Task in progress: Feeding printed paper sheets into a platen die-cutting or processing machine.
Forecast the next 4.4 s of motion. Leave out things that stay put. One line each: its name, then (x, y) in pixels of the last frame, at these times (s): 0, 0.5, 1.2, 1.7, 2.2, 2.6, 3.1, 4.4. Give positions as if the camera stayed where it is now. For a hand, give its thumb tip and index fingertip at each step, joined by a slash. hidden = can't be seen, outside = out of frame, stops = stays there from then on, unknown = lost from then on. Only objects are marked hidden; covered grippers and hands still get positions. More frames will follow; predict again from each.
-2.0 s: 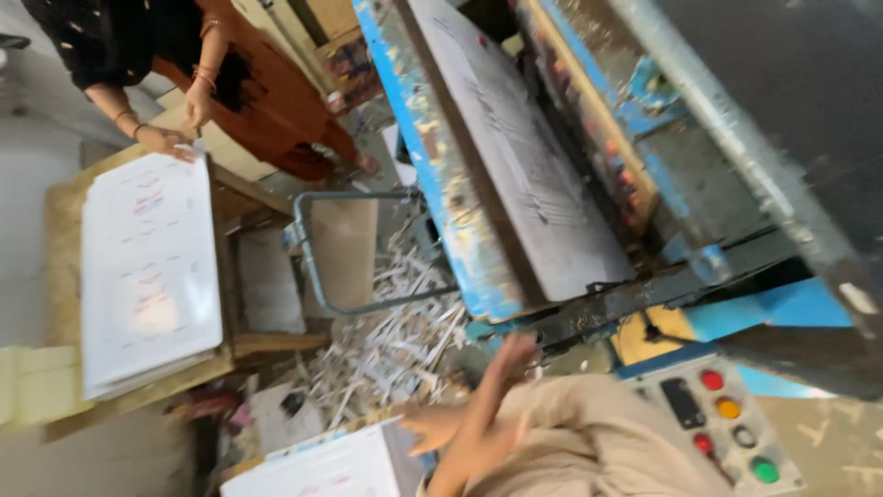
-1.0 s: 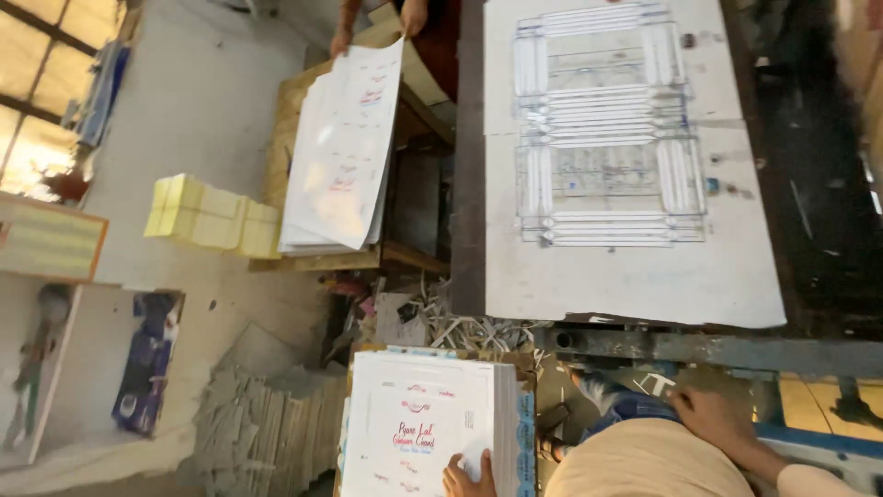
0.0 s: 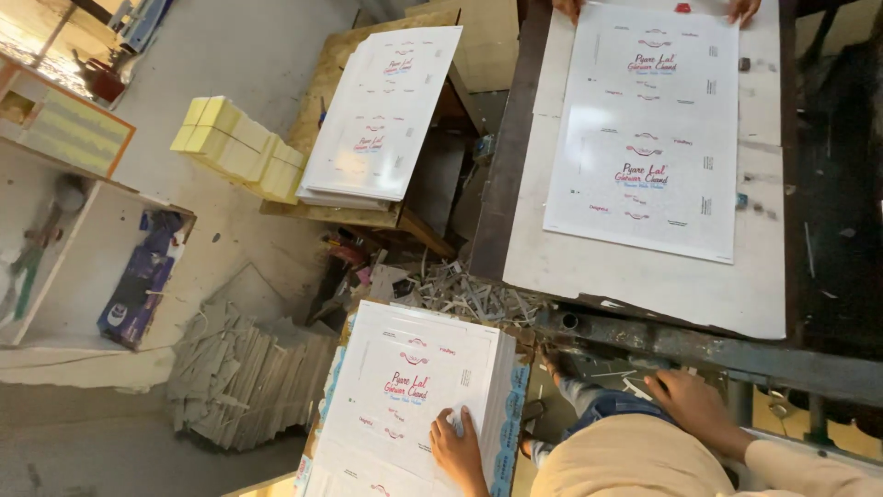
printed white sheet: (648, 131) (648, 131) (648, 131) (648, 131) (648, 131) (601, 179) (391, 457) (402, 453)
left hand: (463, 409)/(449, 412) (460, 410)/(450, 408) (456, 411)/(446, 408) (529, 381)/(527, 358) (675, 274)/(651, 257) (482, 280)/(489, 279) unknown
right hand: (648, 383)/(660, 388) (647, 374)/(654, 369) (644, 374)/(647, 368) (626, 389)/(632, 389) (646, 395)/(649, 394) (668, 359)/(651, 364) (522, 336)/(521, 330) (500, 349)/(499, 333)

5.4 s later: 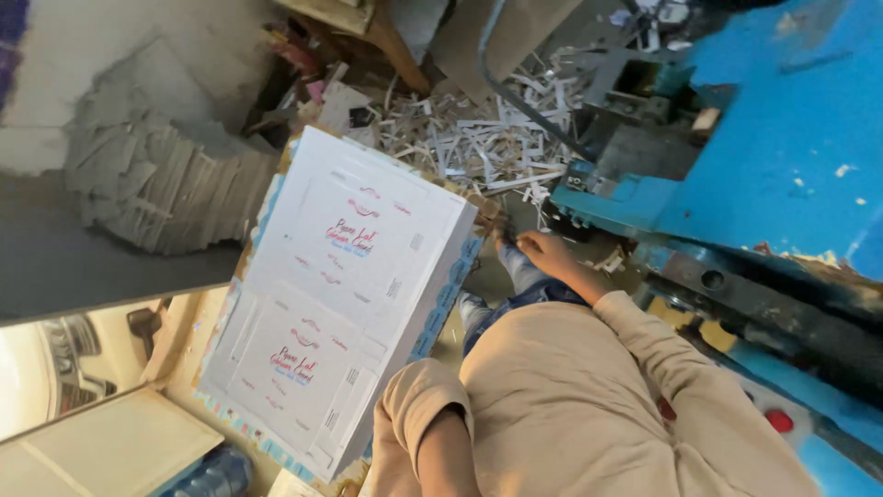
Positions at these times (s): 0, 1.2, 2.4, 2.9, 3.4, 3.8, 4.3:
printed white sheet: hidden (583, 73) (323, 301) (318, 280) stops
left hand: (380, 402)/(333, 344) (418, 136)/(419, 136) (295, 388)/(270, 412) unknown
right hand: (519, 240)/(519, 233) (626, 233)/(601, 233) (443, 197)/(446, 185) (446, 202)/(456, 179) (439, 192)/(444, 170) (424, 183)/(429, 162) (420, 183)/(424, 162)

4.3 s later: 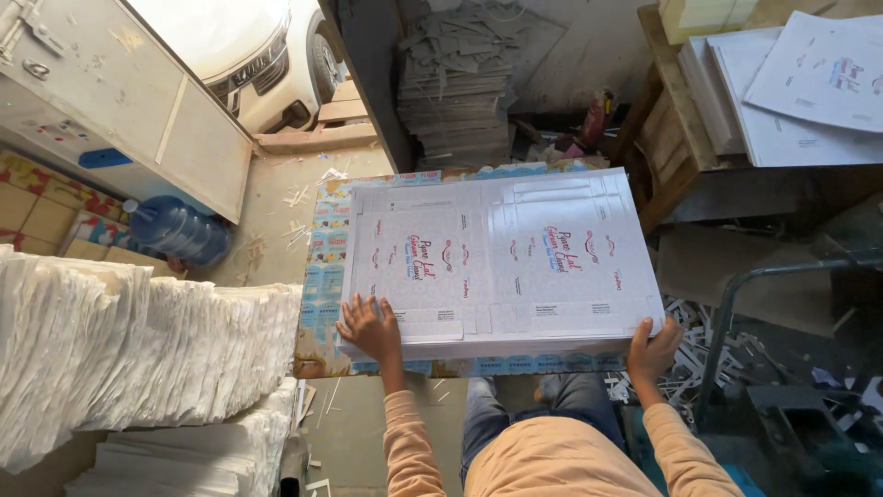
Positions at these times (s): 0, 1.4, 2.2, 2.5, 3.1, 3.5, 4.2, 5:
printed white sheet: (828, 76) (828, 76) (828, 76) hidden hidden hidden hidden (663, 335)
gray metal door: (366, 69) (366, 69) (366, 69) (393, 10) (355, 1) (357, 72) stops
left hand: (382, 297)/(372, 295) (382, 300)/(374, 299) (404, 117)/(405, 94) (358, 49)/(357, 25) (434, 117)/(428, 92) (591, 271)/(593, 255) outside (631, 260)/(612, 259)
right hand: (646, 318)/(664, 312) (644, 316)/(661, 309) (628, 272)/(659, 263) (638, 286)/(676, 275) (622, 276)/(658, 264) (649, 280)/(678, 268) (701, 493)/(729, 486) outside

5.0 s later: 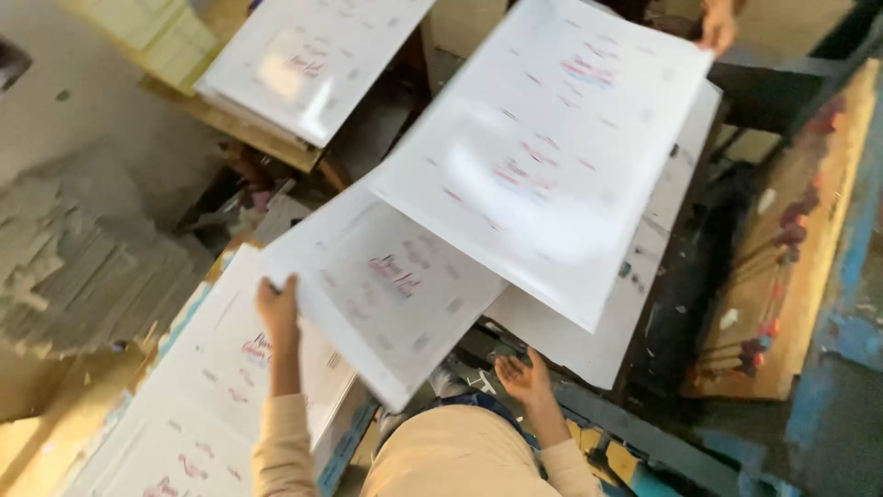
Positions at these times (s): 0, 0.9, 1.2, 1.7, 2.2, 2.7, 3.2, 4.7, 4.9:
printed white sheet: (386, 283) (253, 404) (277, 391) (264, 375) (253, 393) (253, 393) (253, 393) hidden hidden
printed white sheet: (552, 145) (552, 145) (552, 145) (552, 145) hidden hidden hidden (224, 449) (228, 445)
left hand: (296, 281)/(285, 295) outside outside outside (363, 406)/(324, 378) (378, 396)/(351, 373) outside/(527, 452) outside outside
right hand: (528, 343)/(511, 348) (352, 316)/(352, 305) (355, 325)/(353, 309) (345, 310)/(342, 298) (355, 322)/(349, 307) (424, 372)/(429, 352) (463, 396)/(465, 372) (404, 333)/(406, 325) (395, 340)/(395, 322)

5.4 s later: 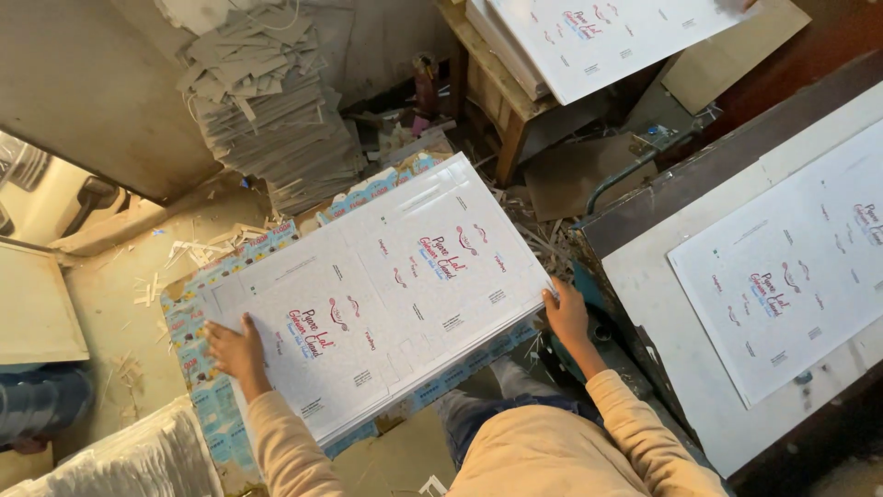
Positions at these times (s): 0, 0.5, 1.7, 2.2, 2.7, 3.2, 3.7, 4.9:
printed white sheet: (789, 265) (789, 265) (789, 265) (789, 265) (640, 281) (421, 315) (381, 309) (781, 366)
left hand: (246, 314)/(203, 322) (296, 338)/(272, 339) (522, 353)/(511, 333) (771, 410)/(766, 376) (505, 224)/(494, 226) (222, 288)/(205, 292) (208, 300)/(193, 302) (279, 473)/(258, 463)
right hand: (544, 290)/(554, 275) (539, 300)/(548, 285) (529, 315)/(535, 303) (585, 433)/(590, 415) (652, 396)/(629, 389) (558, 306)/(560, 298) (556, 293)/(560, 281) (556, 278)/(524, 270)

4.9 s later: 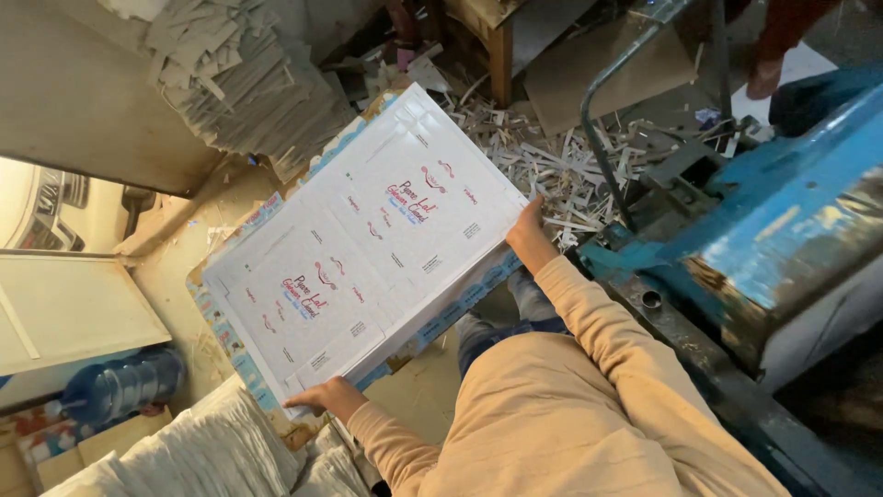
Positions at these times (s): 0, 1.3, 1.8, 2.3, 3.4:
printed white sheet: (836, 164) (836, 164) (565, 163) (375, 258) (378, 254)
left hand: (298, 403)/(279, 397) (788, 290)/(778, 267) (461, 155)/(453, 161) (202, 292)/(192, 297) (240, 299)/(215, 316)
right hand: (539, 191)/(507, 189) (638, 305)/(618, 299) (657, 310)/(628, 302) (572, 237)/(572, 230) (543, 226)/(547, 210)

